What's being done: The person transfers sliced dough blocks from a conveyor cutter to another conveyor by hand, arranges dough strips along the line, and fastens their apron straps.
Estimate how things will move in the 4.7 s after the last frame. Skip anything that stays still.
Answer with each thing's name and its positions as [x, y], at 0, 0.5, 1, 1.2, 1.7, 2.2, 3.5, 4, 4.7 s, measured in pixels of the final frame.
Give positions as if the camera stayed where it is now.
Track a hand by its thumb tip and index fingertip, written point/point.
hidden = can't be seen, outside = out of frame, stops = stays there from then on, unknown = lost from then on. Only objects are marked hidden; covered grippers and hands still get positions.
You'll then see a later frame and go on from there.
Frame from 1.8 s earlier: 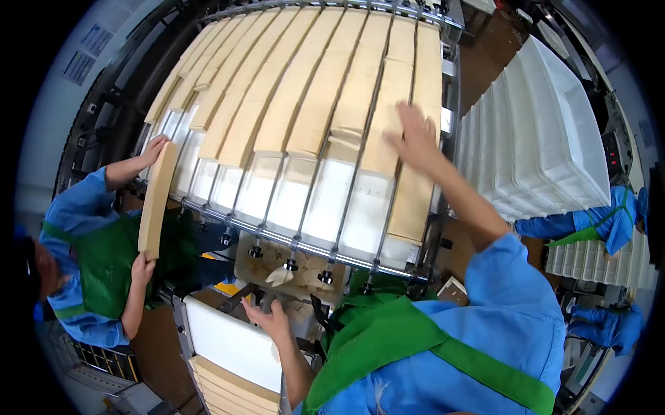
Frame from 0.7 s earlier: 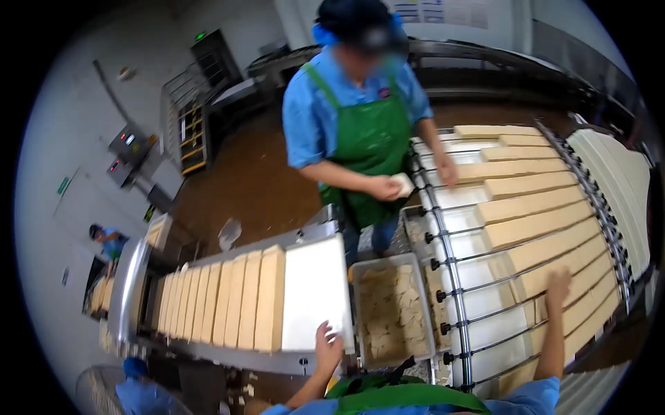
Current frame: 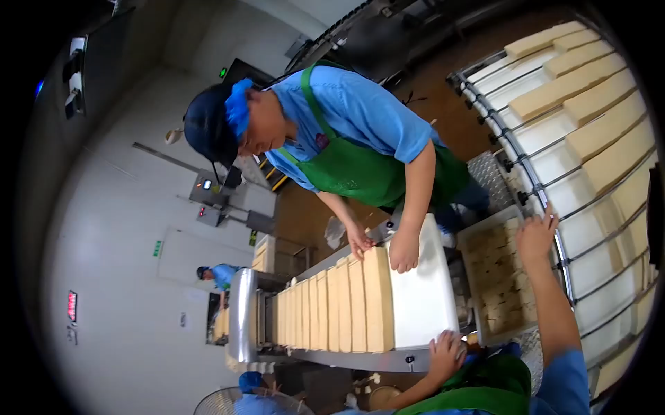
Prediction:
long sliced dough block: [357, 303] [357, 303] [357, 303] [357, 303] [357, 303] [367, 299] [546, 324] [592, 316] [624, 293]
small dough slice: hidden hidden hidden hidden hidden hidden hidden [541, 353] [522, 321]
left hand: [462, 352]/[458, 334] [465, 347]/[468, 337] [466, 356]/[473, 344] [468, 355]/[474, 344] [399, 344]/[374, 345] [382, 342]/[359, 339] [488, 352]/[490, 318] [543, 369]/[555, 329] [518, 332]/[521, 300]
right hand: [522, 229]/[529, 224] [529, 221]/[525, 218] [528, 224]/[523, 219] [530, 225]/[524, 220] [510, 231]/[510, 218] [374, 270]/[377, 249] [603, 288]/[622, 292] [638, 265]/[646, 266] [567, 327]/[567, 318]

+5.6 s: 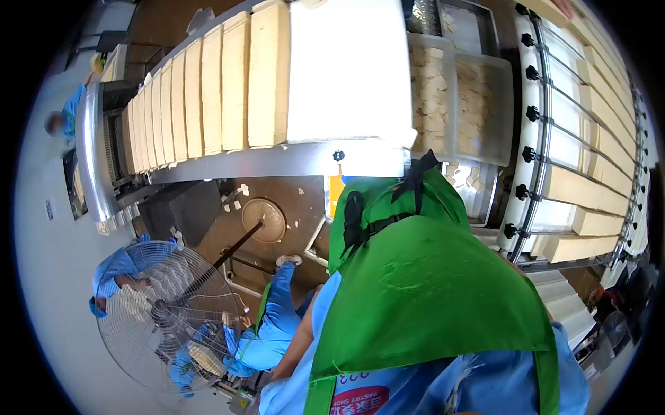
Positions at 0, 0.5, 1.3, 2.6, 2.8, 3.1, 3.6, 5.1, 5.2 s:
long sliced dough block: [269, 75] [269, 75] [269, 75] [420, 63] [533, 115] [571, 157] [562, 145] [600, 178] [600, 178]
left hand: [347, 299]/[350, 301] [328, 279]/[334, 281] [341, 239]/[336, 220] [358, 113]/[333, 80] [443, 126]/[443, 76] [534, 157]/[558, 120] unknown
right hand: [460, 249]/[456, 245] [456, 250]/[452, 248] [350, 188]/[349, 179] [437, 35]/[478, 40] [563, 111]/[577, 130] [592, 154]/[589, 160] [595, 158]/[595, 164] [551, 134]/[554, 129] [545, 130]/[546, 120]

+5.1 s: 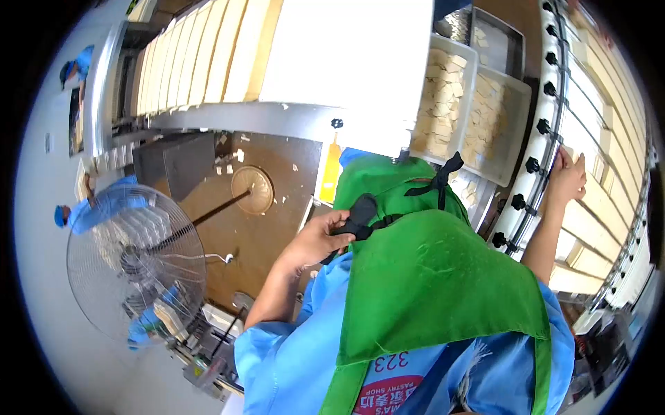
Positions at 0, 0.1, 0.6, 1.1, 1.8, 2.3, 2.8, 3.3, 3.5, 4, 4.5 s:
long sliced dough block: hidden hidden hidden hidden hidden [223, 55] [223, 55] [223, 55] [223, 55] [218, 40] [296, 17]
left hand: [353, 241]/[356, 218] [340, 245]/[347, 227] [338, 214]/[343, 215] [349, 224]/[338, 237] [383, 215]/[383, 209] [365, 202]/[368, 201] [333, 208]/[335, 214] [220, 163]/[219, 162] [222, 107]/[200, 105] [233, 84]/[206, 81] [271, 82]/[250, 60]
right hand: [559, 154]/[562, 150] [553, 146]/[556, 137] [344, 206]/[348, 203] [379, 183]/[377, 183] [385, 169]/[390, 177] [358, 168]/[362, 167] [339, 165]/[351, 162] [331, 35]/[335, 39] [290, 14]/[303, 8] [218, 7]/outside outside

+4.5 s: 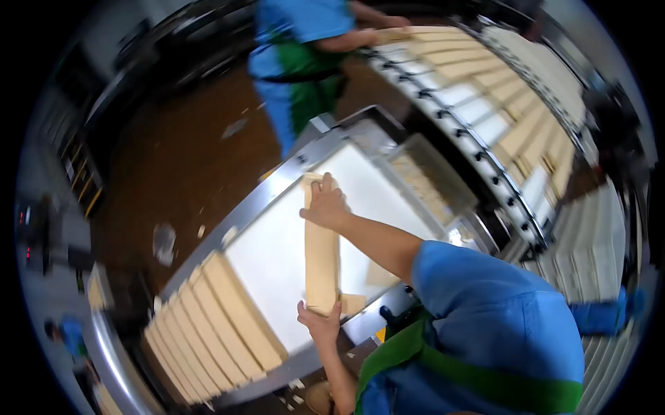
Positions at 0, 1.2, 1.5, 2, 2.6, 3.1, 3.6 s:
long sliced dough block: [321, 246] [505, 122] [511, 118] [500, 122] [530, 121] hidden hidden
small dough slice: hidden hidden [493, 131] [492, 131] [463, 213] hidden hidden
left hand: [339, 305]/[302, 302] [487, 147]/[479, 124] [495, 142]/[485, 124] [488, 140]/[482, 124] [388, 273]/[374, 271] [280, 341]/[258, 357] [288, 329]/[261, 346]
right hand: [305, 213]/[319, 186] [503, 110]/[504, 115] [506, 110]/[508, 112] [499, 110]/[510, 108] [474, 170]/[468, 161] [333, 272]/[327, 271] [216, 283]/[208, 259]

